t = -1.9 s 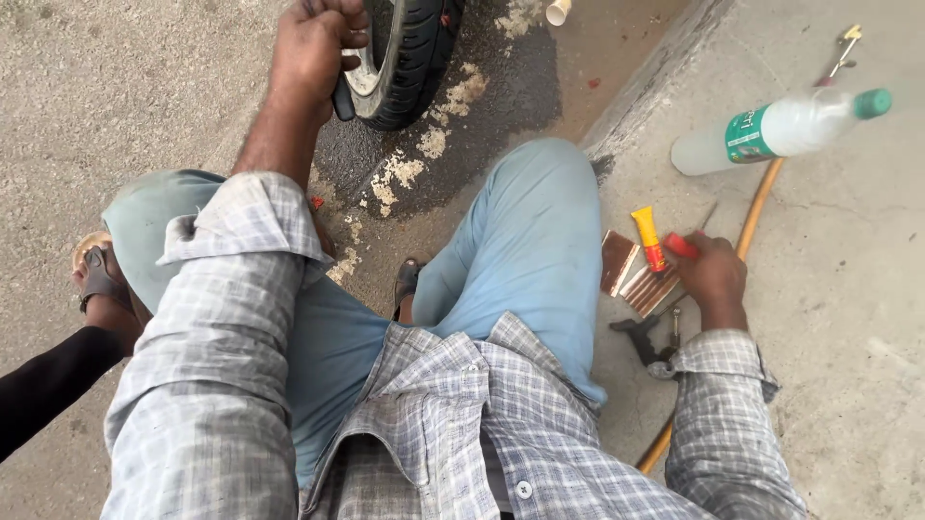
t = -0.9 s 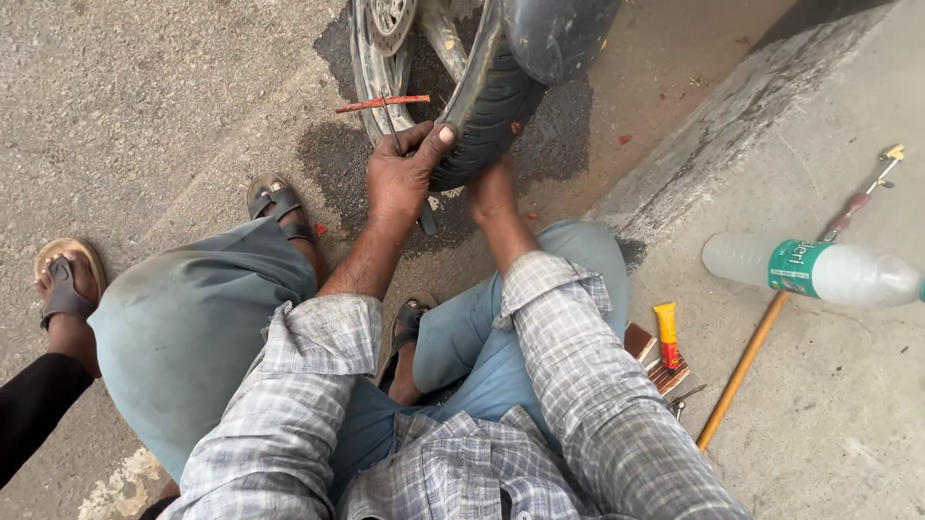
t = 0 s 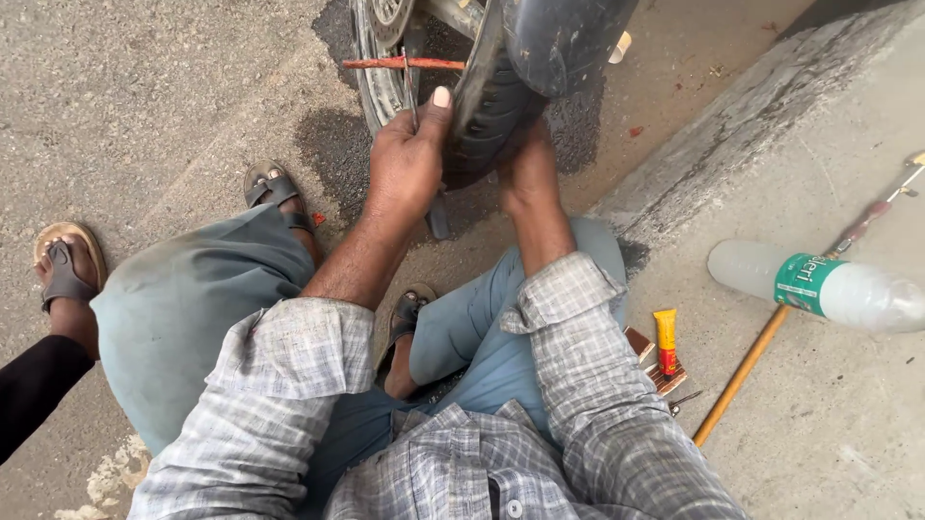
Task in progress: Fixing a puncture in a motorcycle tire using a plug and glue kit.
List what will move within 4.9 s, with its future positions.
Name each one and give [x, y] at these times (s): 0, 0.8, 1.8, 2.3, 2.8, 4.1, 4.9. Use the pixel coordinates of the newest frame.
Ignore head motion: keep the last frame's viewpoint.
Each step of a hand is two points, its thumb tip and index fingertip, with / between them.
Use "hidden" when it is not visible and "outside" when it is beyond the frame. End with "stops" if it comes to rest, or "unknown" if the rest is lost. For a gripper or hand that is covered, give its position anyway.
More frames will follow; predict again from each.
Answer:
black-handled plug insertion tool with red plug strip: [421, 144] [378, 126] [405, 146] [409, 135] [422, 146] [102, 174] [261, 215]
red-handled tire reamer: hidden [482, 207] [488, 198] [483, 208] [471, 195] [387, 448] outside
left hand: [446, 92]/[454, 116] [390, 92]/[397, 75] [424, 114]/[428, 110] [431, 114]/[434, 101] [445, 126]/[450, 113] [328, 188]/[279, 148] [379, 314]/[394, 162]
right hand: [531, 107]/[513, 92] [473, 207]/[484, 183] [480, 199]/[492, 176] [477, 200]/[485, 181] [458, 203]/[475, 175] [366, 429]/[388, 409] [302, 518]/[340, 501]

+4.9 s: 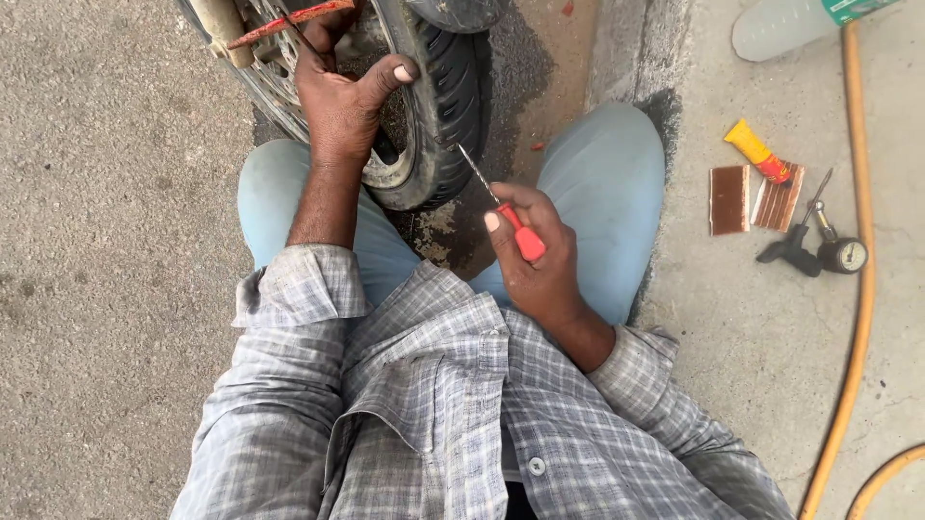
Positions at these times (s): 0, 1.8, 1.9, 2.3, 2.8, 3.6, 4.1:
black-handled plug insertion tool with red plug strip: [332, 79] hidden [358, 77] [361, 74] [363, 74] [340, 64] [339, 72]
red-handled tire reamer: [510, 217] [517, 195] [518, 199] [515, 206] [502, 198] [503, 247] [491, 228]
right hand: [492, 218]/[499, 190] [500, 195]/[507, 173] [502, 197]/[509, 174] [497, 200]/[504, 180] [483, 194]/[492, 175] [484, 245]/[493, 217] [472, 224]/[481, 199]

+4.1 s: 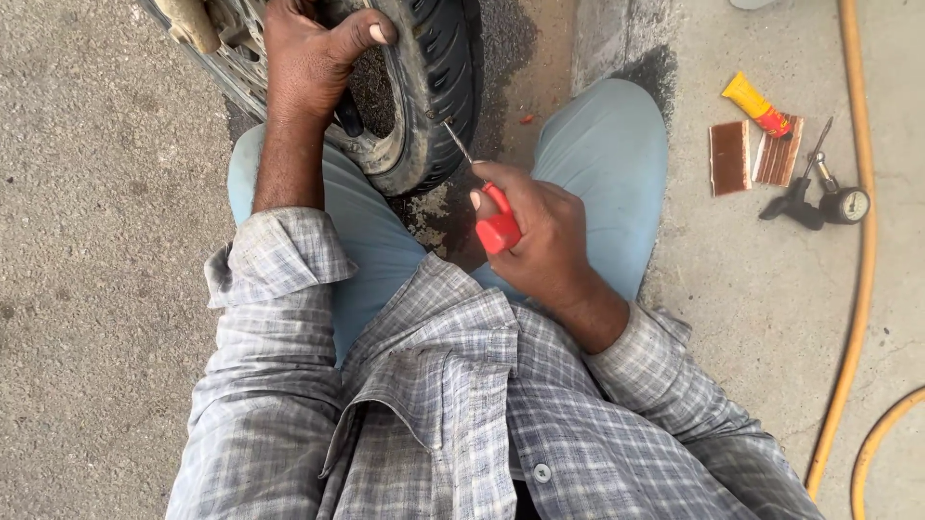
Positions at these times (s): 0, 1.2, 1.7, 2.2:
black-handled plug insertion tool with red plug strip: [317, 55] [326, 50] [325, 41] [286, 52]
red-handled tire reamer: [493, 199] [502, 200] [482, 169] [491, 199]
left hand: [391, 36]/outside [398, 42]/outside [405, 19]/outside [360, 35]/outside
right hand: [472, 197]/[479, 169] [483, 193]/[494, 168] [471, 165]/[479, 133] [471, 205]/[478, 163]

